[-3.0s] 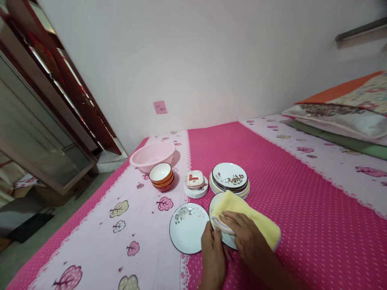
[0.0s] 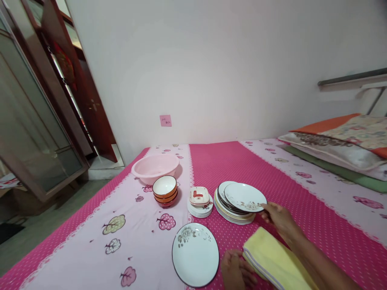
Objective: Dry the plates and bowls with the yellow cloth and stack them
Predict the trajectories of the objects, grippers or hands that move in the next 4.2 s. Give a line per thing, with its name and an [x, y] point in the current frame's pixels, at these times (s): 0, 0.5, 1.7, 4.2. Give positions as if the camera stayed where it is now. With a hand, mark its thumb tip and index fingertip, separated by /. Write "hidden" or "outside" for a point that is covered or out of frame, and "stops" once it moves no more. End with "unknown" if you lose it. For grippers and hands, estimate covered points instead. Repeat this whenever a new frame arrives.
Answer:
white floral plate with dark rim: [245, 197] [240, 195] [237, 194] [237, 192]
yellow cloth: [276, 262] [276, 262] [276, 262] [257, 265]
left hand: [236, 246]/[241, 254] [236, 246]/[241, 255] [235, 247]/[240, 255] [238, 240]/[257, 250]
right hand: [259, 200]/[261, 207] [253, 199]/[253, 201] [249, 195]/[253, 192] [268, 261]/[262, 246]

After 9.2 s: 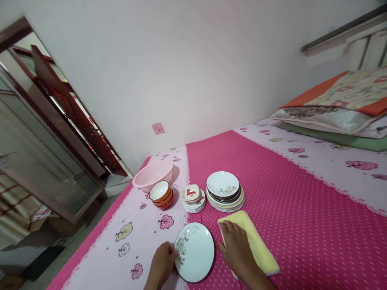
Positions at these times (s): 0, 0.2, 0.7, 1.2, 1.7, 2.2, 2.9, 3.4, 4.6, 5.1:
yellow cloth: [250, 243] [250, 243] [250, 243] [250, 243] [250, 243] [248, 238] [253, 230] [220, 202] [209, 214] [229, 220]
white floral plate with dark rim: [194, 252] [200, 252] [201, 254] [191, 228] [208, 217] [197, 215] [197, 216] [200, 216] [212, 223] [203, 218]
left hand: [178, 252]/[175, 257] [183, 254]/[176, 267] [200, 232]/[194, 233] [183, 213]/[187, 215] [191, 213]/[198, 206] [176, 214]/[186, 205] [176, 216]/[185, 205] [179, 214]/[189, 202] [194, 212]/[201, 208] [183, 214]/[194, 205]
right hand: [224, 240]/[219, 224] [225, 237]/[218, 224] [227, 236]/[219, 223] [229, 234]/[219, 223] [226, 236]/[219, 226] [234, 247]/[225, 226] [250, 224]/[246, 216] [219, 200]/[224, 190] [207, 221]/[197, 215] [220, 224]/[211, 219]

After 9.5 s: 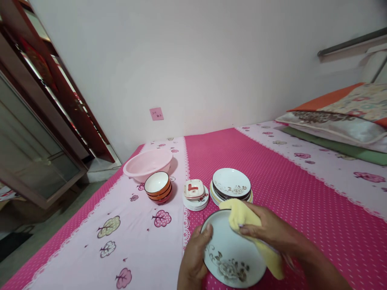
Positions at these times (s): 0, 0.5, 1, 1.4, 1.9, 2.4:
yellow cloth: [253, 230] [234, 230] [237, 230] [234, 232] [221, 236] [238, 236]
white floral plate with dark rim: [233, 248] [206, 219] [211, 221] [208, 232] [201, 215] [210, 237]
left hand: [213, 222]/[219, 219] [187, 211]/[195, 203] [193, 211]/[193, 201] [191, 211]/[190, 204] [185, 212]/[181, 208] [193, 212]/[189, 204]
right hand: [236, 228]/[225, 208] [225, 205]/[219, 200] [225, 210]/[221, 204] [221, 214]/[217, 206] [215, 212]/[212, 207] [223, 220]/[215, 208]

